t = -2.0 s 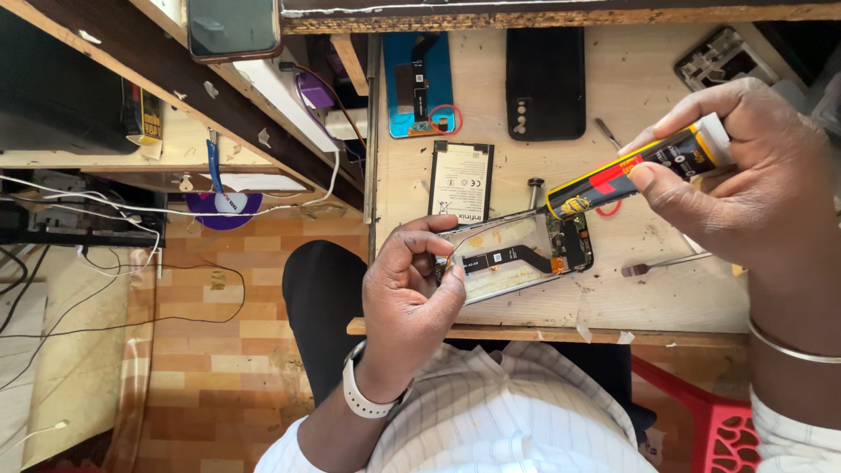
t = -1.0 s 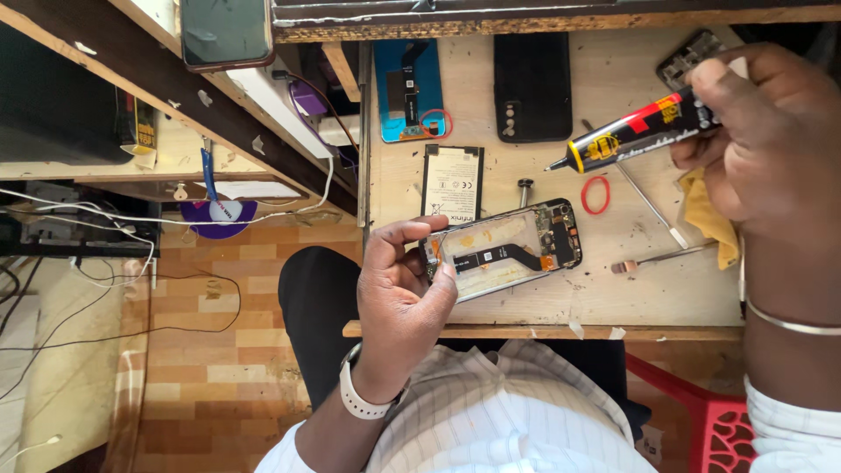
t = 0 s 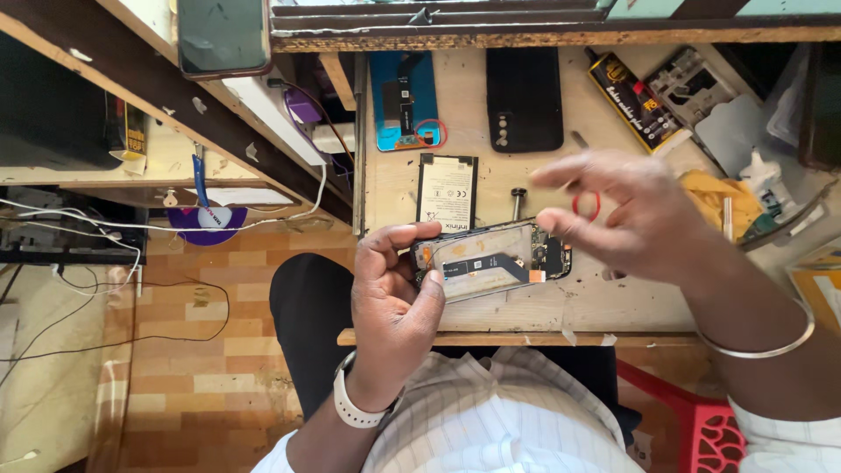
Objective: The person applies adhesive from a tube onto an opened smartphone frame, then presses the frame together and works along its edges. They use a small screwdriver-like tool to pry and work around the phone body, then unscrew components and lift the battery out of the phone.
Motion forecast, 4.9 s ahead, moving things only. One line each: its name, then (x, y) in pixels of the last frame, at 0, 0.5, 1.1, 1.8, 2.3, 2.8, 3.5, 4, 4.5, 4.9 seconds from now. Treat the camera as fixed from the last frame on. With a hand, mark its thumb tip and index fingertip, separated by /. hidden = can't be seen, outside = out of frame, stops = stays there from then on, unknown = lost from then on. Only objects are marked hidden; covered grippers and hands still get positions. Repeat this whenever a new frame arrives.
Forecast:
opened smartphone frame: (490, 259) (475, 230) (452, 239) (441, 251) (434, 241) (398, 178) (387, 137) (395, 142) (405, 146) (405, 152)
left hand: (440, 275)/(415, 229) (430, 240)/(411, 198) (412, 248)/(395, 206) (402, 255)/(381, 196) (380, 254)/(377, 210) (346, 184)/(354, 160) (345, 140)/(349, 108) (353, 146)/(357, 114) (366, 151)/(372, 122) (361, 156)/(371, 120)
right hand: (549, 216)/(544, 182) (508, 204)/(504, 195) (467, 214)/(476, 205) (447, 227)/(452, 226) (452, 214)/(457, 220) (410, 156)/(421, 163) (399, 128)/(401, 132) (407, 136)/(409, 139) (415, 136)/(419, 141) (412, 140)/(417, 145)

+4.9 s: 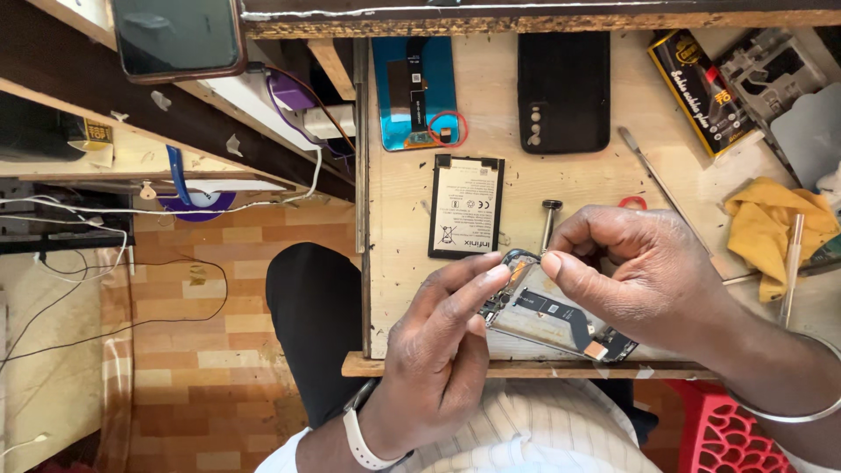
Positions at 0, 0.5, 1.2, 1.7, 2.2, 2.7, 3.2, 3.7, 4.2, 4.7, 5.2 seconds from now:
opened smartphone frame: (555, 310) (566, 341) (570, 372) (570, 363) (574, 361) (571, 357) (557, 359) (567, 370) stops
left hand: (474, 319)/(503, 270) (496, 357)/(526, 306) (523, 382)/(505, 335) (510, 370)/(504, 342) (514, 362)/(503, 338) (511, 364)/(510, 335) (496, 365)/(498, 336) (512, 379)/(518, 348) (508, 381)/(539, 357) (510, 379)/(539, 366) (507, 378)/(501, 336)
right hand: (551, 269)/(552, 267) (554, 293)/(561, 290) (558, 318)/(562, 314) (552, 310)/(558, 310) (561, 299)/(562, 307) (562, 298)/(557, 304) (547, 315)/(538, 305) (552, 327)/(563, 325) (551, 333)/(555, 328) (553, 330)/(557, 323) (544, 329)/(557, 327)

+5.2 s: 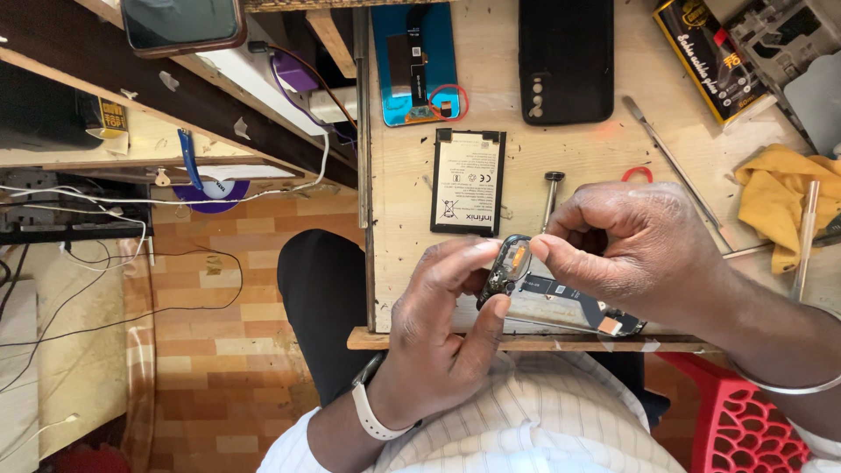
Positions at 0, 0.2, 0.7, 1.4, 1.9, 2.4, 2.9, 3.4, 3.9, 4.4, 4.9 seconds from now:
opened smartphone frame: (561, 294) (557, 296) (576, 291) (608, 312) (635, 453) outside outside outside outside outside outside
small black plastic cover: hidden hidden hidden hidden hidden hidden hidden (414, 263) (493, 357) (538, 410) (566, 443)
left hand: (502, 297)/(494, 250) (502, 302)/(483, 276) (502, 294)/(503, 279) (498, 319)/(488, 302) (520, 442)/(492, 393) outside outside outside outside outside (460, 462)/(439, 396)
right hand: (541, 254)/(556, 254) (541, 253)/(555, 251) (554, 247)/(569, 247) outside/(768, 142) outside/(792, 322) outside (502, 394)/(508, 329) (325, 292)/(335, 168) (220, 21)/(372, 48) unknown

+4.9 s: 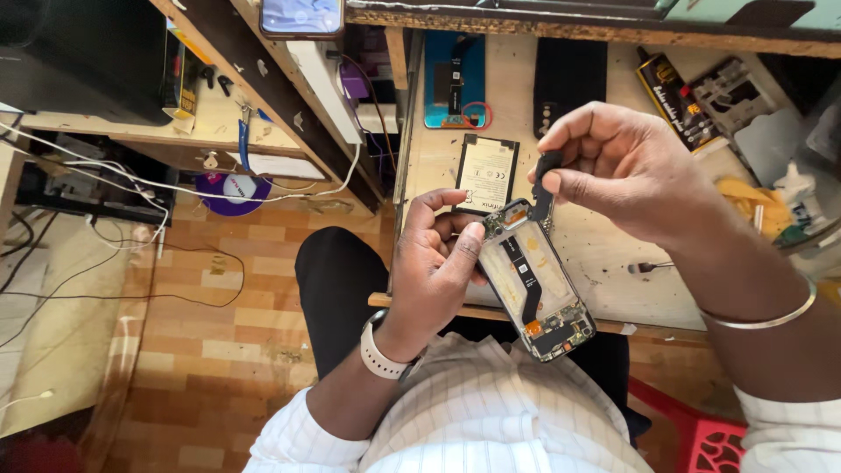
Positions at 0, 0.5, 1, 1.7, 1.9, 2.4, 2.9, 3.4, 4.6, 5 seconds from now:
opened smartphone frame: (531, 280) (541, 283) (540, 273) (534, 268) (538, 269) (540, 273) (541, 277) (539, 281) (553, 279) (551, 282)
small black plastic cover: (545, 184) (539, 191) (520, 207) (502, 212) (506, 212) (507, 214) (509, 220) (506, 222) (518, 219) (513, 224)
left hand: (475, 229)/(464, 195) (486, 234)/(476, 202) (481, 223)/(475, 197) (468, 218)/(468, 187) (477, 222)/(468, 188) (480, 227)/(473, 194) (485, 232)/(484, 225) (485, 234)/(480, 219) (490, 232)/(481, 209) (493, 237)/(478, 210)
right hand: (550, 182)/(539, 157) (559, 175)/(543, 157) (558, 185)/(545, 175) (533, 194)/(521, 185) (531, 197)/(522, 187) (533, 201)/(524, 192) (535, 206)/(526, 199) (527, 211)/(522, 205) (530, 233)/(510, 215) (537, 215)/(517, 216)

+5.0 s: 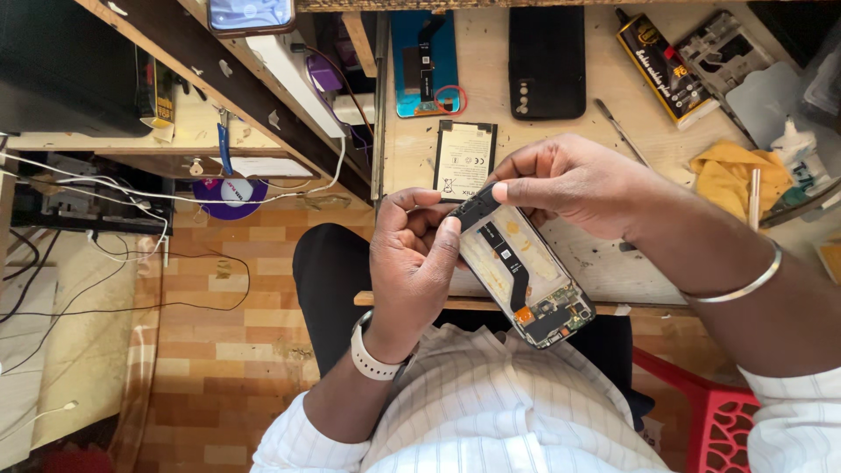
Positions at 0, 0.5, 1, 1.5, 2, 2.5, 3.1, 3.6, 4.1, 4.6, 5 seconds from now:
opened smartphone frame: (519, 265) (504, 261) (491, 248) (486, 250) (451, 272) (446, 282) (436, 286) (415, 301) (432, 289) (480, 304) (501, 288)
small black plastic cover: (476, 208) (467, 203) (460, 193) (456, 181) (433, 192) (435, 197) (425, 198) (404, 211) (423, 202) (473, 220) (496, 221)
silver precision screwdriver: (512, 204) (512, 204) (512, 204) (512, 204) (512, 204) (530, 214) (554, 85) outside outside (783, 31) outside
left hand: (453, 223)/(437, 195) (444, 221)/(442, 186) (438, 212)/(455, 212) (430, 204)/(431, 178) (401, 208)/(410, 198) (400, 212)/(411, 202) (388, 212)/(399, 205) (370, 225)/(381, 218) (387, 220)/(402, 212) (437, 237)/(451, 229) (466, 228)/(482, 213)
right hand: (499, 195)/(482, 198) (497, 189)/(483, 191) (492, 182)/(476, 182) (508, 148)/(493, 156) (539, 205)/(513, 200) (539, 212)/(527, 204) (586, 96)/(593, 75) outside outside (662, 41)/(700, 5) (704, 113)/(721, 72)

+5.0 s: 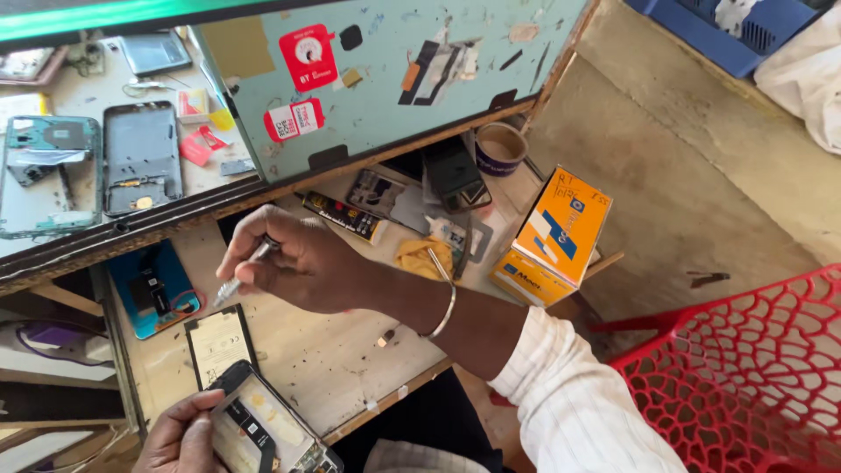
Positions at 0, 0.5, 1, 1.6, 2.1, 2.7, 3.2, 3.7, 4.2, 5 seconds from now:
opened smartphone frame: (263, 431) (263, 444) (192, 443) (187, 433) (191, 433) (191, 432) (191, 436) (189, 444) stops
small black plastic cover: (231, 378) (215, 382) (148, 385) (152, 374) (156, 373) (151, 380) (149, 383) stops
silver precision screwdriver: (246, 269) (220, 310) (182, 330) (187, 325) (190, 325) (187, 330) (177, 352) (167, 353) (153, 354) (158, 355)
left hand: (205, 399)/(215, 379) (216, 403)/(210, 391) (162, 408)/(154, 395) (149, 397)/(152, 387) (154, 395)/(155, 386) (143, 403)/(141, 384) (147, 404)/(142, 385) (143, 409)/(140, 388) stops
right hand: (238, 274)/(234, 252) (229, 314)/(220, 291) (179, 334)/(169, 311) (182, 330)/(172, 308) (184, 329)/(175, 307) (184, 338)/(161, 318) (169, 382)/(128, 350) (158, 376)/(117, 343) (147, 383)/(105, 349) (147, 386)/(108, 348)

